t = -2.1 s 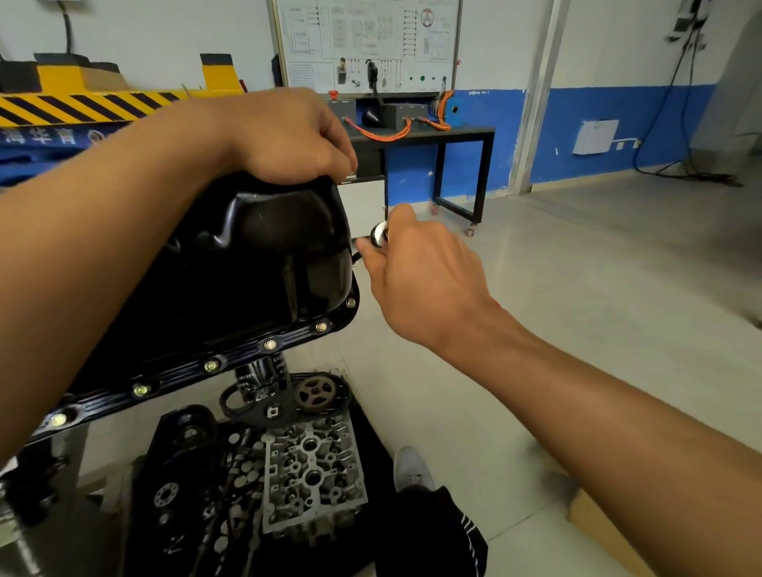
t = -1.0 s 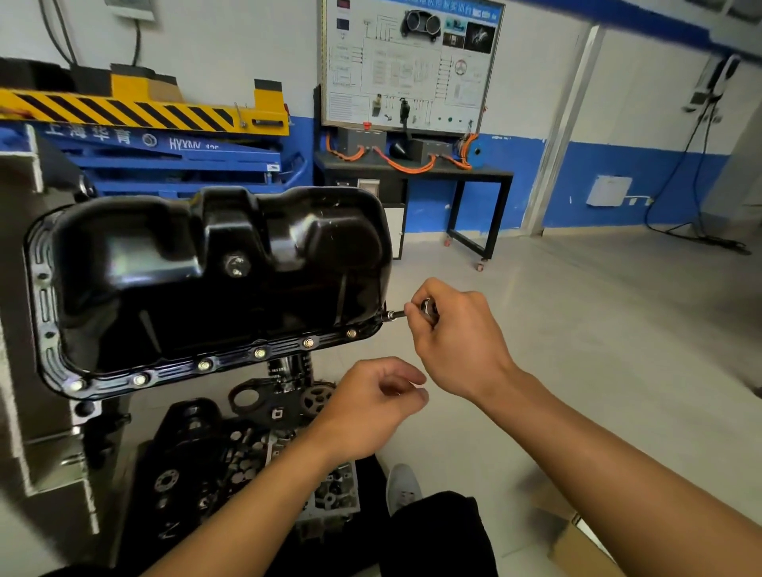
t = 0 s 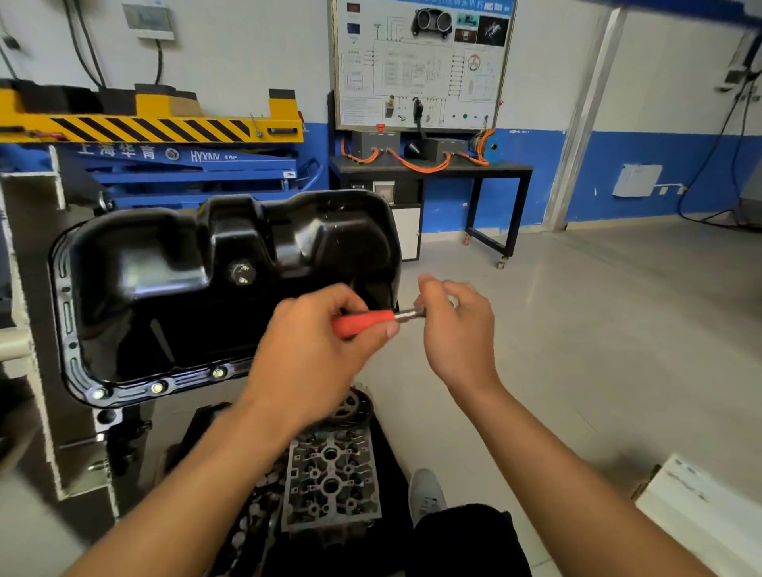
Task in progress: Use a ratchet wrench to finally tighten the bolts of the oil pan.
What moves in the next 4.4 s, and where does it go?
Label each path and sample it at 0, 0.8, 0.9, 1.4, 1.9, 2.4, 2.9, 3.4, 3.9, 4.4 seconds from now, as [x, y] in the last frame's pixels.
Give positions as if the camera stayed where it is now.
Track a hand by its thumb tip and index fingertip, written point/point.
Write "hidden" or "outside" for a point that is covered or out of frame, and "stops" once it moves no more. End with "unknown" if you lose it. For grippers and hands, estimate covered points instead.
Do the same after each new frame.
red-handled ratchet wrench: [387, 318] [376, 319] [384, 315] [424, 376] [371, 318] [381, 378] [373, 347] [398, 374] [440, 364] [477, 356]
left hand: [399, 323]/[371, 329] [368, 338]/[372, 312] [373, 332]/[368, 302] [438, 403]/[445, 395] [364, 339]/[374, 316] [396, 390]/[396, 404] [367, 343]/[353, 346] [413, 388]/[431, 413] [453, 380]/[474, 374] [419, 305]/[451, 310]
right hand: [426, 277]/[419, 314] [445, 287]/[414, 324] [453, 286]/[418, 317] [456, 296]/[415, 325] [434, 300]/[409, 336] [392, 314]/[405, 349] [394, 318]/[404, 355] [393, 298]/[402, 342] [405, 328]/[408, 325] [435, 319]/[420, 311]

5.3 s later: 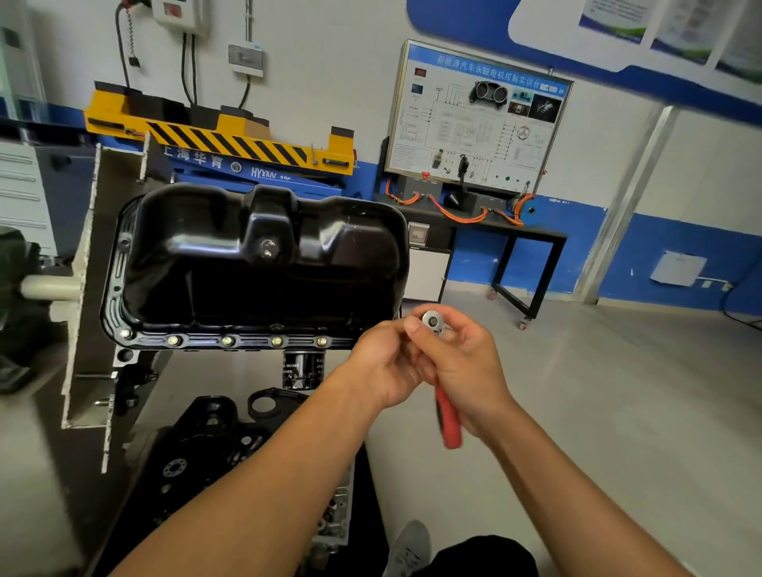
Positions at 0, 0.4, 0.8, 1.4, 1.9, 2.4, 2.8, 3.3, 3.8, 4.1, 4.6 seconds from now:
red-handled ratchet wrench: [442, 383] [497, 284] [460, 381] [485, 379] [489, 280] [481, 263] [462, 381] [483, 356] [500, 289] [489, 368] [455, 381]
left hand: [422, 332]/[435, 329] [425, 327]/[429, 330] [412, 329]/[426, 332] [408, 330]/[422, 332] [409, 325]/[417, 332] [413, 332]/[422, 335] [411, 329]/[426, 334] [407, 322]/[423, 323] [406, 329]/[422, 328] [412, 328]/[425, 336] [419, 325]/[427, 336]
right hand: [405, 323]/[408, 313] [435, 329]/[452, 337] [421, 331]/[417, 341] [411, 326]/[421, 343] [409, 324]/[439, 323] [412, 333]/[444, 321] [415, 320]/[415, 337] [416, 307]/[423, 323] [409, 317]/[432, 320] [407, 319]/[425, 338] [420, 327]/[416, 336]

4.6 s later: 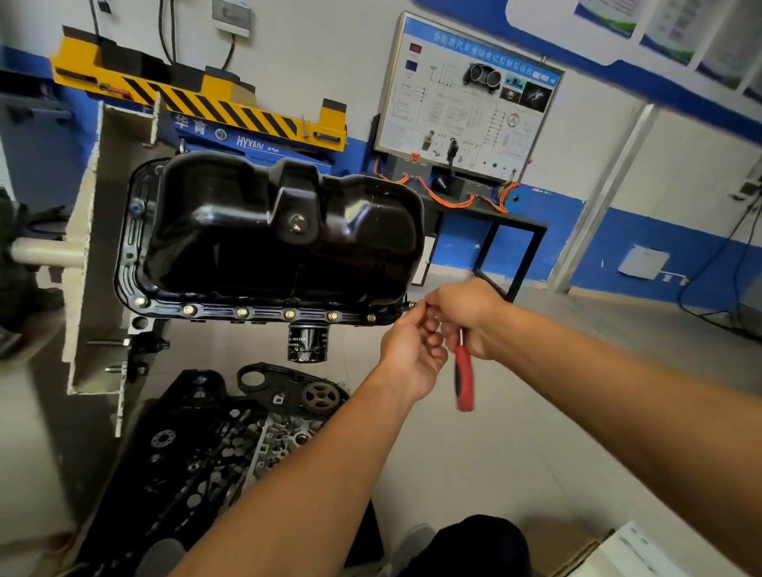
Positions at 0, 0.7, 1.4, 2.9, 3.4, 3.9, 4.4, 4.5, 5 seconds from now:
red-handled ratchet wrench: [462, 356] [455, 354] [469, 349] [499, 252] [445, 345] [486, 252] [436, 302] [493, 257] [444, 355]
left hand: [428, 304]/[436, 314] [427, 307]/[439, 314] [422, 306]/[429, 310] [401, 309]/[413, 311] [414, 306]/[427, 312] [417, 300]/[425, 308] [417, 304]/[424, 310] [418, 305]/[426, 310] [424, 300]/[428, 309]
right hand: [431, 305]/[428, 314] [429, 305]/[427, 313] [422, 299]/[423, 310] [424, 299]/[438, 294] [431, 298]/[425, 296] [445, 298]/[449, 301] [427, 304]/[440, 315] [438, 312]/[449, 309] [425, 302]/[417, 303]

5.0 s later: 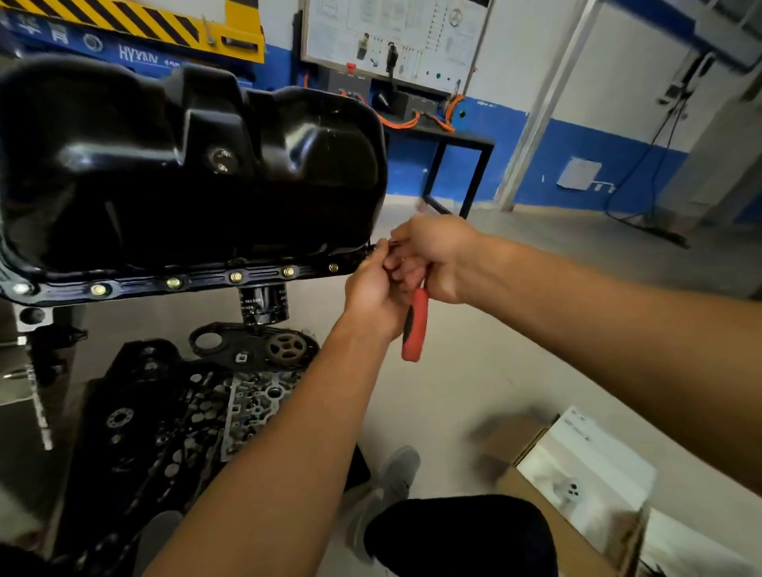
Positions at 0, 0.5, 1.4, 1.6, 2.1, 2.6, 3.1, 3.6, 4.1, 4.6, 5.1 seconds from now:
red-handled ratchet wrench: [419, 303] [454, 223] [435, 301] [466, 186] [425, 299] [451, 287] [463, 178] [487, 229] [382, 269] [356, 326] [340, 275]
left hand: [389, 243]/[396, 254] [388, 240]/[395, 248] [388, 244]/[401, 249] [388, 243]/[397, 249] [392, 242]/[400, 253] [387, 242]/[397, 250] [385, 241]/[392, 250] [384, 245]/[394, 253] [367, 298]/[380, 298] [388, 308]/[385, 240] [376, 290]/[328, 263]
right hand: [394, 247]/[384, 249] [393, 244]/[413, 244] [390, 244]/[382, 258] [410, 246]/[412, 247] [388, 245]/[378, 259] [395, 236]/[398, 249] [407, 240]/[413, 239] [394, 247]/[413, 261] [375, 270]/[377, 286] [362, 248]/[361, 261] [360, 245]/[343, 289]

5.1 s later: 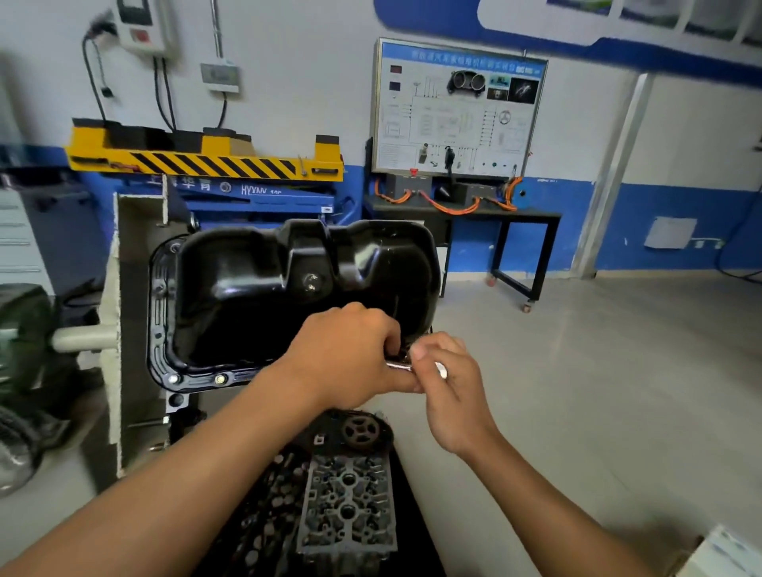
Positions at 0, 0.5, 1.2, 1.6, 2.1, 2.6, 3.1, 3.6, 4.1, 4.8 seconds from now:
red-handled ratchet wrench: [401, 366] [414, 366] [402, 377] [409, 346] [424, 362] [488, 416] [506, 298] [505, 303] [497, 395] [503, 395]
left hand: [433, 380]/[391, 355] [417, 363]/[403, 373] [399, 375]/[401, 424] [418, 330]/[374, 344] [413, 359]/[424, 395] [442, 357]/[450, 368] [444, 345]/[450, 350] [442, 349]/[448, 355] [428, 347]/[435, 354] [429, 347]/[435, 352]
right hand: [417, 340]/[405, 378] [425, 318]/[418, 363] [403, 324]/[399, 365] [414, 323]/[413, 353] [428, 312]/[412, 353] [449, 333]/[457, 365] [460, 354]/[457, 350] [473, 356]/[464, 359] [435, 350]/[439, 367] [440, 355]/[445, 366]

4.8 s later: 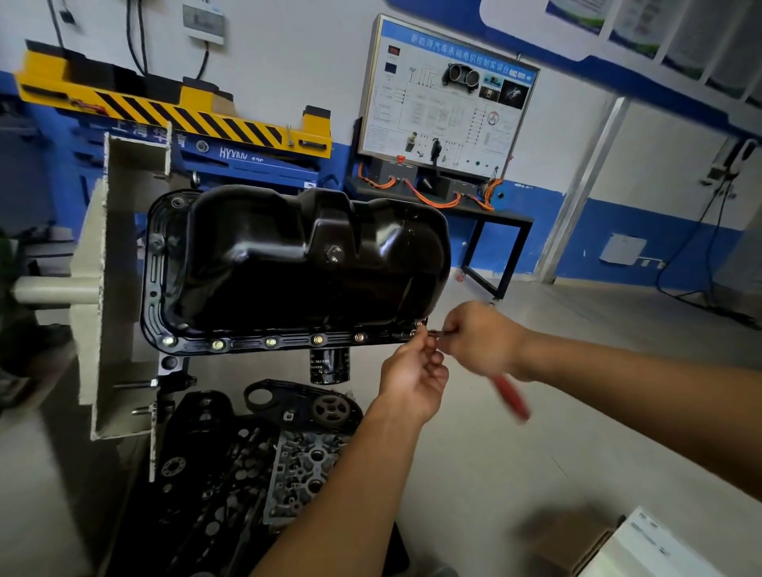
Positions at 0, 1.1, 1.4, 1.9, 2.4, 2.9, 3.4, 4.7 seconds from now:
red-handled ratchet wrench: [500, 381] [472, 381] [482, 279] [490, 372] [467, 374] [445, 325] [454, 273] [495, 274]
right hand: [446, 339]/[450, 350] [424, 332]/[419, 343] [449, 334]/[443, 335] [435, 325]/[438, 339] [427, 320]/[420, 326] [442, 327]/[451, 316] [455, 321]/[437, 325] [430, 340]/[423, 334]

